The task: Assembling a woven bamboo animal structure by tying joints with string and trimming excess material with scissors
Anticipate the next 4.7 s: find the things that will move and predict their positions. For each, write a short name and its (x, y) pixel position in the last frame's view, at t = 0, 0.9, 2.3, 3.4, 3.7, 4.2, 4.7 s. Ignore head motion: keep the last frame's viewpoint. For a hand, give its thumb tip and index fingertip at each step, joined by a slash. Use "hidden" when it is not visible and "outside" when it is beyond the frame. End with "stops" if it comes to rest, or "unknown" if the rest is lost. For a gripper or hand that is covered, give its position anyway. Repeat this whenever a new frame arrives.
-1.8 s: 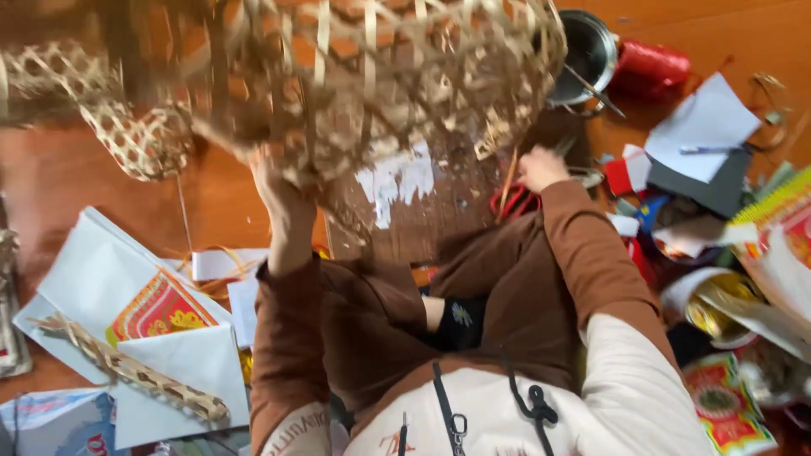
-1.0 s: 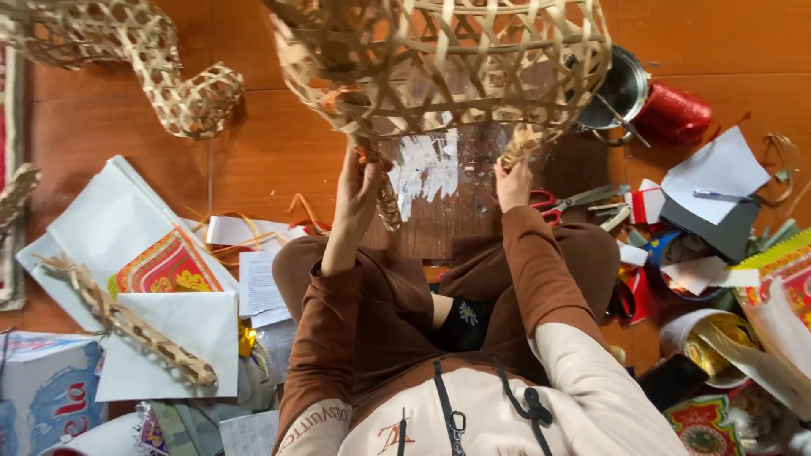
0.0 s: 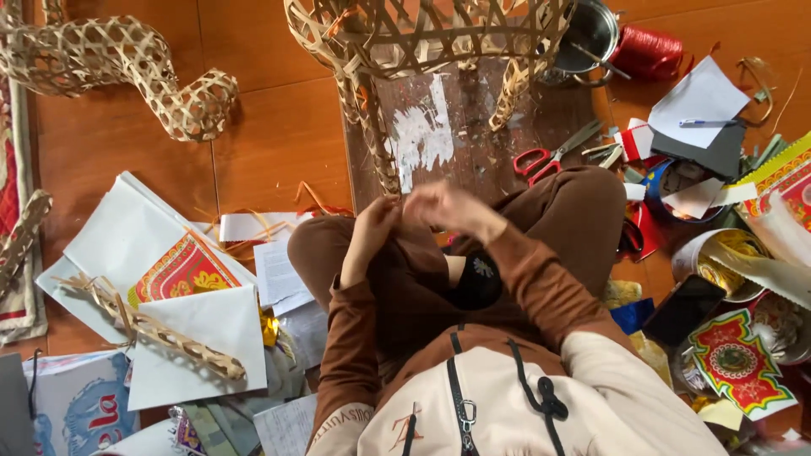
large woven bamboo animal frame: (405, 23) (365, 19) (342, 17) (342, 17) (342, 17) outside outside
orange tying string: hidden (399, 142) hidden (377, 161) (344, 83) (360, 36) (360, 41)
left hand: (399, 209)/(399, 195) (376, 159)/(313, 120) (378, 220)/(344, 204) (385, 168)/(384, 172) (320, 97)/(316, 82) (314, 4)/outside (331, 11)/outside
right hand: (410, 216)/(402, 212) (428, 112)/(435, 101) (435, 197)/(439, 196) (387, 187)/(372, 149) (379, 95)/(384, 98) (401, 35)/(406, 46) (371, 50)/(377, 55)

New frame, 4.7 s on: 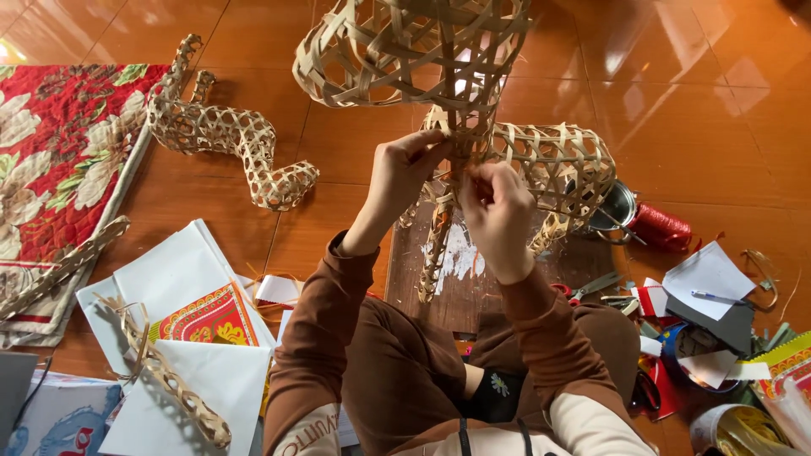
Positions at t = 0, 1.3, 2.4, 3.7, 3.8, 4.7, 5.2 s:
large woven bamboo animal frame: (484, 133) (497, 144) (479, 147) (465, 153) (462, 160) (463, 158) (473, 156)
orange tying string: (464, 167) (471, 187) (454, 190) (465, 199) (458, 199) (457, 241) (458, 205)
left hand: (453, 148)/(452, 136) (464, 175)/(463, 168) (435, 174)/(449, 179) (466, 196)/(462, 186) (465, 194)/(461, 187) (450, 187)/(453, 166) (446, 201)/(447, 203)
right hand: (469, 174)/(471, 177) (470, 203)/(475, 207) (471, 171)/(494, 99) (460, 205)/(468, 203) (459, 209)/(466, 208) (465, 187)/(457, 177) (484, 170)/(482, 175)

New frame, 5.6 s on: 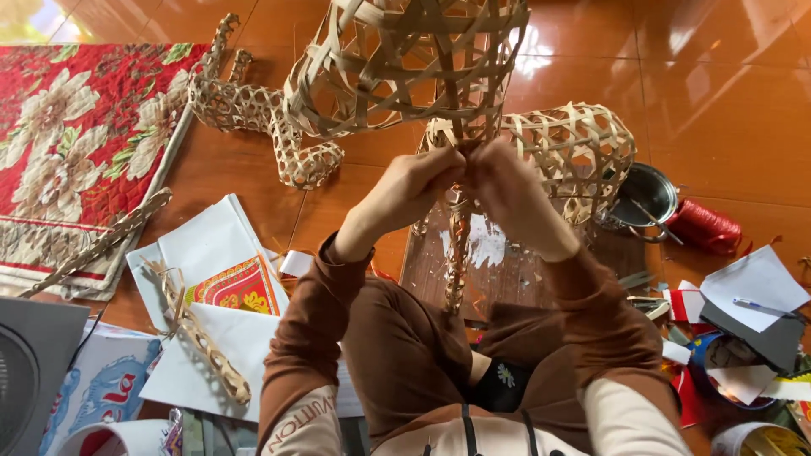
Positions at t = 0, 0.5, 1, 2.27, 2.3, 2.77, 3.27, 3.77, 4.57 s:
large woven bamboo animal frame: (484, 129) (494, 127) (476, 125) (461, 123) (461, 125) (467, 123) (476, 144) (495, 137) (487, 139)
red-handled scissors: (629, 281) (629, 281) (629, 281) (629, 281) (629, 281) (629, 281) (629, 281) (611, 275) (581, 275)
orange tying string: (456, 184) (472, 215) (476, 214) (614, 263) (620, 264) (621, 271) (424, 251) (434, 159) (437, 165)
left hand: (458, 168)/(462, 169) (450, 161)/(452, 166) (454, 162)/(458, 157) (435, 154)/(426, 139) (436, 155)/(429, 143) (445, 162)/(446, 159) (450, 175)/(452, 172) (444, 169)/(444, 168) (440, 175)/(442, 168)
right hand: (485, 166)/(480, 168) (467, 155)/(474, 159) (463, 177)/(461, 184) (449, 164)/(450, 166) (448, 166)/(448, 169) (467, 141)/(464, 138) (416, 282)/(417, 270) (575, 287)/(590, 275) (564, 293)/(563, 291)

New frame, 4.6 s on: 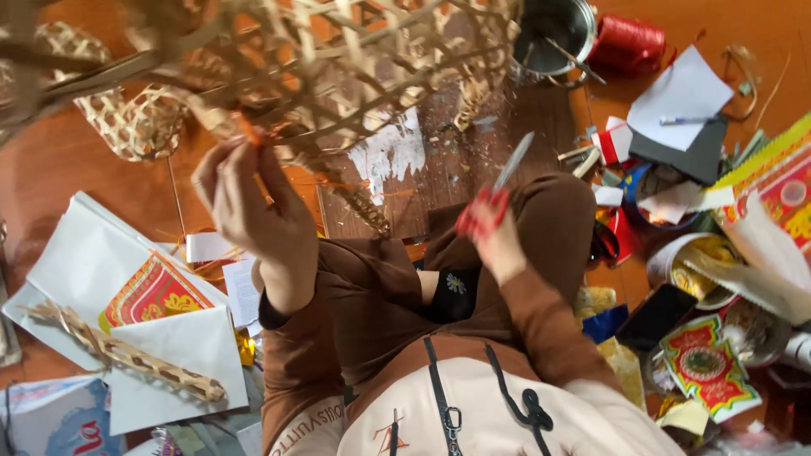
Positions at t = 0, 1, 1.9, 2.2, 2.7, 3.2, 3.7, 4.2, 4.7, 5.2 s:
large woven bamboo animal frame: (304, 70) (307, 104) (307, 104) (307, 104) (307, 104) (307, 104) (307, 104) (307, 104) (287, 96) (288, 94)
red-handled scissors: (498, 190) (403, 223) (501, 191) stops
orange tying string: (253, 133) hidden (424, 255) (417, 253) (379, 240) (366, 200) (358, 196) (346, 183) (340, 183) (343, 175)
left hand: (268, 144)/(261, 138) (251, 243)/(255, 233) (431, 275)/(429, 271) (408, 255)/(419, 257) (379, 246)/(390, 242) (337, 236)/(320, 214) (337, 230)/(322, 212) (303, 210)/(285, 192) (324, 186)/(308, 174) (325, 183)/(310, 173)
right hand: (492, 195)/(492, 191) (408, 258)/(410, 255) (455, 201)/(451, 202) (418, 252)/(413, 249) (387, 254)/(372, 234) (374, 204)/(379, 211) (364, 197)/(368, 204) (352, 187)/(358, 192) (351, 189)/(356, 195) (360, 181)/(361, 182)

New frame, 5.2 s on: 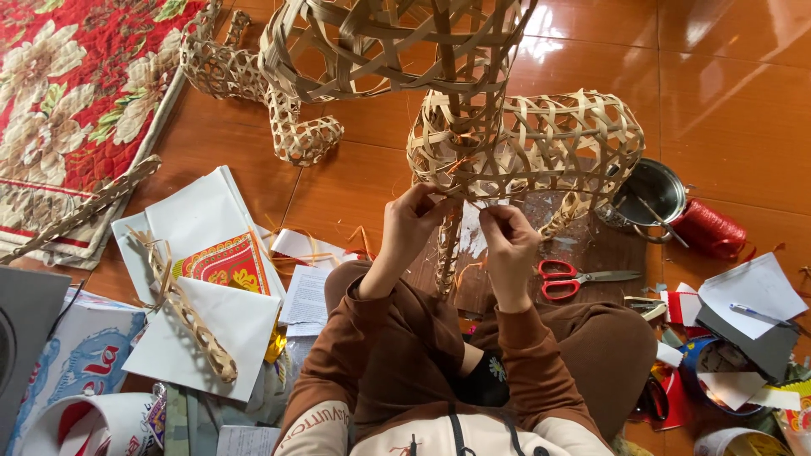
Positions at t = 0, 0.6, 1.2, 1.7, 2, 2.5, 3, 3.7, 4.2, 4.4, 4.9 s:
large woven bamboo animal frame: (482, 124) (489, 122) (488, 123) (500, 115) (501, 117) (491, 132) (485, 145) (548, 140) stops
orange tying string: (471, 203) (470, 205) (469, 210) (484, 203) (492, 212) (515, 265) (519, 246) (509, 237) (502, 226) (503, 222) (504, 211)
left hand: (453, 204)/(446, 192) (450, 205)/(442, 194) (449, 202)/(457, 182) (471, 209)/(467, 205) (488, 220)/(479, 213) (477, 232)/(478, 219) (487, 242)/(481, 246) (477, 241)/(483, 254) (479, 234)/(485, 248) (483, 225)/(486, 245) (484, 224)/(474, 236)
right hand: (483, 211)/(483, 213) (476, 212)/(474, 213) (482, 219)/(480, 221) (498, 208)/(497, 210) (509, 220)/(506, 216) (512, 226)/(513, 222) (537, 252)/(538, 254) (519, 247)/(517, 243) (518, 232)/(513, 241) (518, 239)/(515, 244) (514, 230)/(503, 215)

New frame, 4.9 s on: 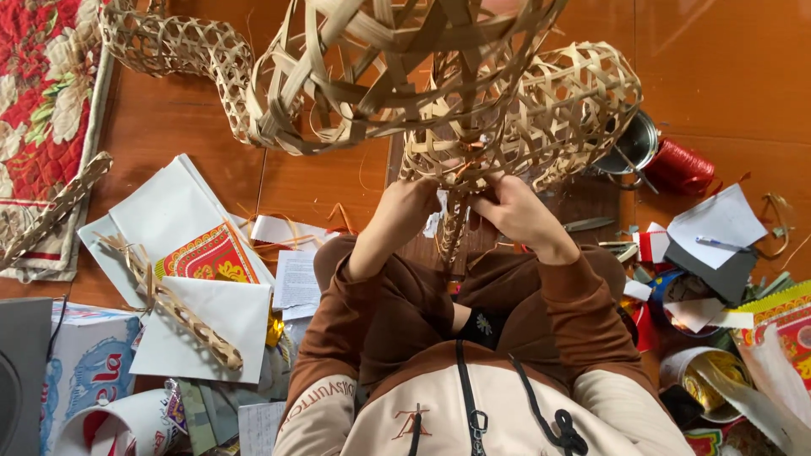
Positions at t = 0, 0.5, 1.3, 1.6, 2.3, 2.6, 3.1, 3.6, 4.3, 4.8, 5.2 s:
large woven bamboo animal frame: (482, 111) (484, 115) (485, 115) (488, 111) (479, 110) (474, 109) (487, 89) (483, 92) (496, 95) (494, 104) (500, 98)
orange tying string: (459, 177) (461, 177) (465, 177) (463, 177) (458, 224) (460, 277) (469, 187) (451, 257) (469, 195) (481, 193) (432, 303)
left hand: (441, 191)/(432, 205) (445, 189)/(434, 214) (442, 189)/(439, 204) (437, 184)/(439, 185) (457, 202)/(460, 203) (452, 213)/(453, 217) (454, 213)/(454, 208) (460, 221)/(459, 211) (458, 218)/(460, 200) (460, 220)/(469, 208) (470, 219)/(479, 209)
right hand: (469, 198)/(457, 183) (467, 209)/(468, 195) (471, 203)/(459, 186) (468, 209)/(467, 168) (457, 229)/(453, 220) (467, 190)/(475, 189) (486, 182)/(491, 175) (474, 206)/(473, 196) (477, 203)/(476, 197) (502, 191)/(504, 196) (501, 198)/(504, 208)

